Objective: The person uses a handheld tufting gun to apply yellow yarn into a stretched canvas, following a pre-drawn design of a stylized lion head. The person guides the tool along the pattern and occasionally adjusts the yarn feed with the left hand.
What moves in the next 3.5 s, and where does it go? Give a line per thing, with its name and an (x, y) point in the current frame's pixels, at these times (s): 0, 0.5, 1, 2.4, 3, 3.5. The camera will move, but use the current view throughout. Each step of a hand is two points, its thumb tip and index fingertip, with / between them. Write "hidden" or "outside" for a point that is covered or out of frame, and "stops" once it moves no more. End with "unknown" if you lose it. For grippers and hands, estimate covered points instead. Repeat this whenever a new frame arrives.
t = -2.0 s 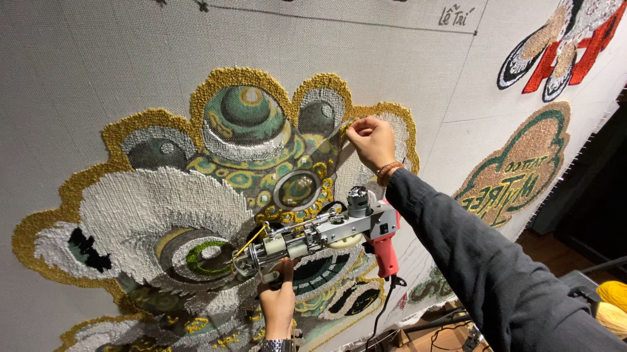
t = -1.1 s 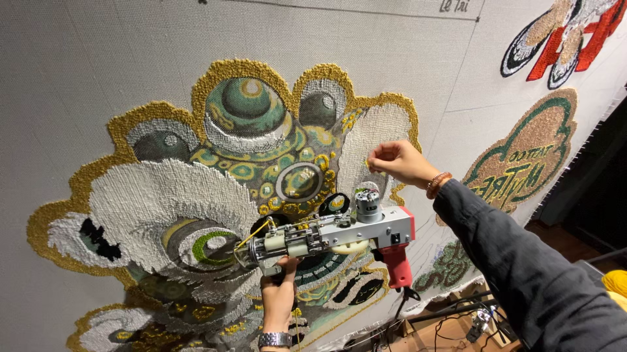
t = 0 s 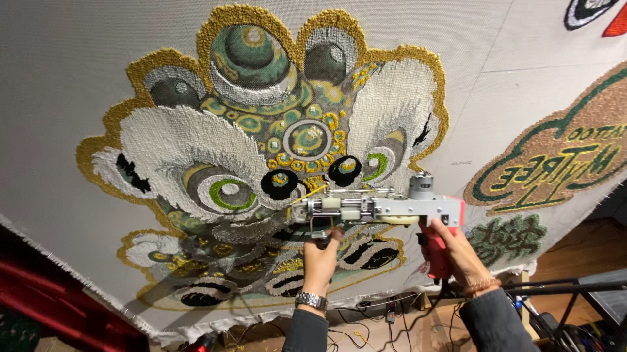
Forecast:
silver tufting gun with red handle: (387, 209) (400, 216) (396, 213) (388, 213) (356, 239) (342, 263)
yellow yarn strand: (313, 194) (333, 292) (331, 291) (325, 285) (291, 303) (276, 318)
left hand: (340, 230)/(339, 235) (345, 237)/(342, 251) (339, 234)/(340, 238) (330, 233)/(331, 233) (296, 254)/(299, 255) (278, 266)/(288, 263)
right hand: (436, 221)/(424, 229) (445, 232)/(432, 245) (432, 229)/(420, 239) (435, 230)/(418, 237) (409, 263)/(391, 262) (409, 315)/(379, 288)

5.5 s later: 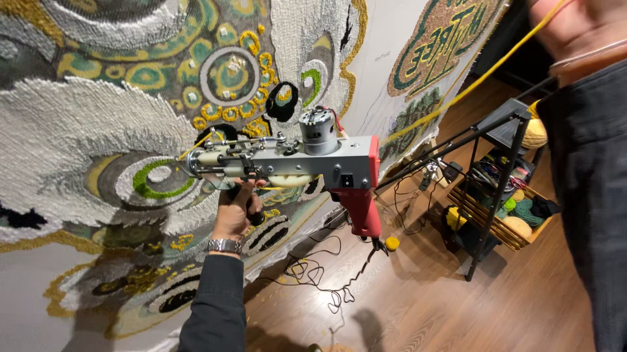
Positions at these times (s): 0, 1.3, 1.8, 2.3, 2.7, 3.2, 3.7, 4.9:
silver tufting gun with red handle: (299, 164) (335, 157) (334, 151) (317, 132) (315, 131) (303, 129) (284, 129) (328, 137)
yellow yarn strand: (470, 86) (253, 143) (284, 217) (269, 201) (266, 200) (265, 197) (248, 189) (283, 206)
left hand: (248, 179)/(251, 183) (284, 188)/(287, 195) (277, 177)/(281, 177) (260, 147)/(256, 163) (258, 145)/(255, 165) (248, 140)/(243, 159) (220, 134)/(217, 150) (273, 142)/(279, 144)
right hand: outside (378, 173)/(371, 183) (371, 175)/(360, 187) (338, 165)/(344, 171) (334, 163)/(342, 168) (313, 161)/(321, 172) (273, 166)/(286, 178) (348, 173)/(339, 183)

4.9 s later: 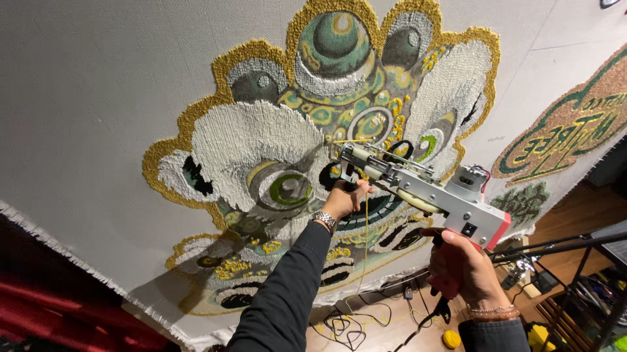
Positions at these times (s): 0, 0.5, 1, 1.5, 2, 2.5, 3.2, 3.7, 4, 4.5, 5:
silver tufting gun with red handle: (426, 194) (418, 190) (417, 186) (417, 184) (403, 176) (384, 174) (399, 174) (426, 188) (425, 188) (419, 187) (411, 183)
yellow yarn strand: (365, 244) (351, 247) (350, 244) (351, 242) (346, 234) (352, 215) (351, 225) (354, 240) (356, 243) (348, 239) (345, 236)
left hand: (367, 184)/(370, 187) (360, 185)/(362, 188) (358, 188)/(360, 192) (362, 185)/(355, 196) (351, 173)/(349, 177) (335, 162)/(325, 176) (351, 167)/(347, 157) (368, 186)/(365, 187) (366, 189)/(365, 192) (358, 189)/(362, 192) (356, 181)/(353, 188)
right hand: (448, 232)/(434, 239) (438, 225)/(424, 237) (438, 225)/(416, 231) (437, 222)/(414, 227) (410, 212)/(410, 225) (387, 207)/(392, 220) (410, 211)/(402, 215) (452, 228)/(425, 230) (449, 229)/(422, 231) (441, 225)/(415, 228) (428, 218)/(405, 223)

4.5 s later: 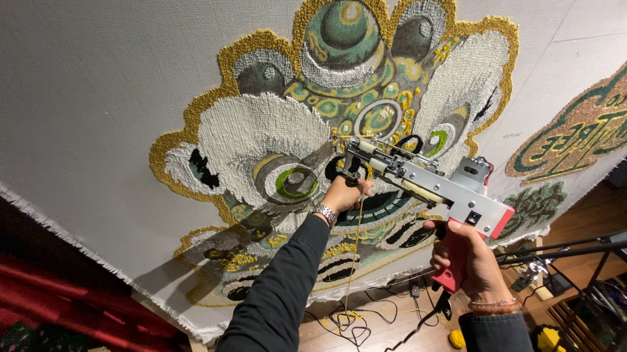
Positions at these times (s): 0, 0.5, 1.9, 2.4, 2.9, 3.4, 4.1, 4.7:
silver tufting gun with red handle: (431, 185) (423, 180) (398, 171) (393, 168) (390, 166) (391, 165) (400, 165) (410, 166)
yellow yarn strand: (357, 235) (354, 232) (352, 218) (363, 212) (371, 203) (356, 196) (341, 117) (340, 122)
left hand: (368, 185)/(372, 188) (366, 177)/(363, 184) (346, 161)/(335, 165) (346, 153)/(336, 165) (344, 150)/(333, 162) (344, 141)/(342, 151) (348, 145)/(337, 157) (350, 150)/(337, 147)
right hand: (454, 224)/(426, 226) (440, 216)/(416, 220) (400, 202)/(390, 212) (394, 202)/(401, 218) (389, 206)/(398, 191) (412, 207)/(421, 190) (444, 193)/(437, 163) (465, 169)/(442, 140)

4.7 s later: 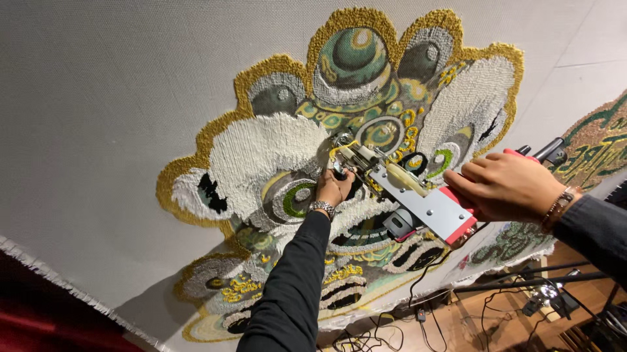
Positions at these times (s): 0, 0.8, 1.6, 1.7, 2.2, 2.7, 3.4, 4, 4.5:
silver tufting gun with red handle: (409, 194) (465, 199) (433, 203) (433, 203) (428, 200) (408, 182) (405, 187) (407, 190) (430, 214)
yellow yarn strand: (339, 150) (380, 254) (354, 258) (354, 258) (354, 252) (341, 240) (372, 229) (363, 229) (367, 246)
left hand: (348, 176)/(334, 173) (393, 196)/(396, 205) (365, 214)/(363, 215) (364, 215)/(360, 218) (364, 204)/(358, 204) (346, 185)/(346, 187) (340, 181)/(330, 192) (338, 183)/(326, 193) (365, 199)/(368, 187)
right hand: (468, 200)/(444, 171) (498, 241)/(481, 228) (463, 246)/(439, 240) (463, 245)/(439, 241) (452, 238)/(431, 237) (418, 217)/(404, 223) (416, 219)/(396, 229) (423, 217)/(394, 224) (450, 269)/(426, 253)

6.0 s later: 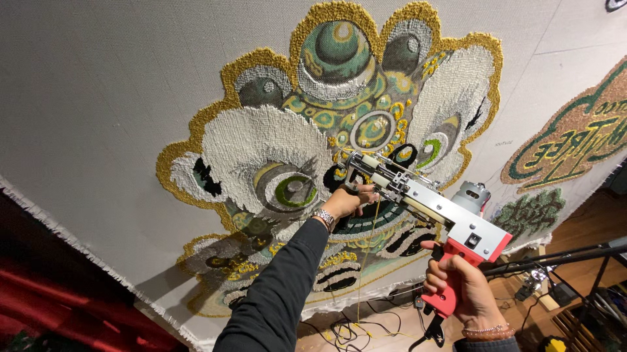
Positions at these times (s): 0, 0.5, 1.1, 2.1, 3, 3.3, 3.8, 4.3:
silver tufting gun with red handle: (433, 205) (433, 205) (437, 207) (459, 215) stops
yellow yarn strand: (370, 240) (369, 240) (364, 249) (388, 248) (381, 249) (385, 250) (384, 248) (381, 252)
left hand: (377, 196)/(374, 189) (375, 198)/(373, 196) (375, 206)/(371, 209) (325, 138)/(331, 113) (331, 127)/(327, 115) (333, 136)/(328, 113) (333, 145)/(328, 115) (368, 200)/(352, 171)
right hand: (445, 261)/(423, 246) (446, 259)/(424, 245) (448, 259)/(426, 247) (466, 274)/(445, 256) (467, 282)/(445, 264) stops

